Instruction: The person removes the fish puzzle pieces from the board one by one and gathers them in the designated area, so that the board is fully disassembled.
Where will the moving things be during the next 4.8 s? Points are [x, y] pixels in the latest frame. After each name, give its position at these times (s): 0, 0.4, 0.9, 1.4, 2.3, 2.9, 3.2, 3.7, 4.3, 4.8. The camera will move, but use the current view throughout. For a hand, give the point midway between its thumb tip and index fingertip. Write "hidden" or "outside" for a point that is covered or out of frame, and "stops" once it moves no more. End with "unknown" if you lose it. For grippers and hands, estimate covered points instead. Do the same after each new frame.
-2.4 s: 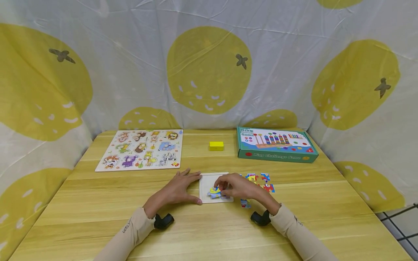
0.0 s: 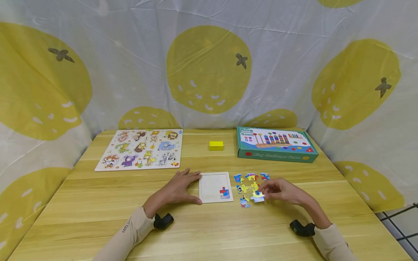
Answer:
right hand: [258, 195] [260, 200] [260, 200] [261, 201] [260, 201] [247, 188] [229, 187] [220, 191] stops

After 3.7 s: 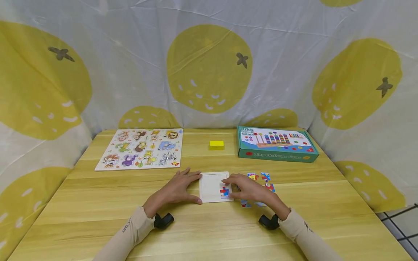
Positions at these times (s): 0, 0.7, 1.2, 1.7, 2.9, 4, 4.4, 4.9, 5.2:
red and blue corner puzzle piece: [225, 193] [225, 193] [224, 193] [224, 192] [223, 192] [260, 181] [269, 189] [275, 198] [275, 201]
right hand: [220, 191] [220, 191] [221, 189] [221, 191] [219, 192] [256, 182] [266, 189] [273, 198] [273, 201]

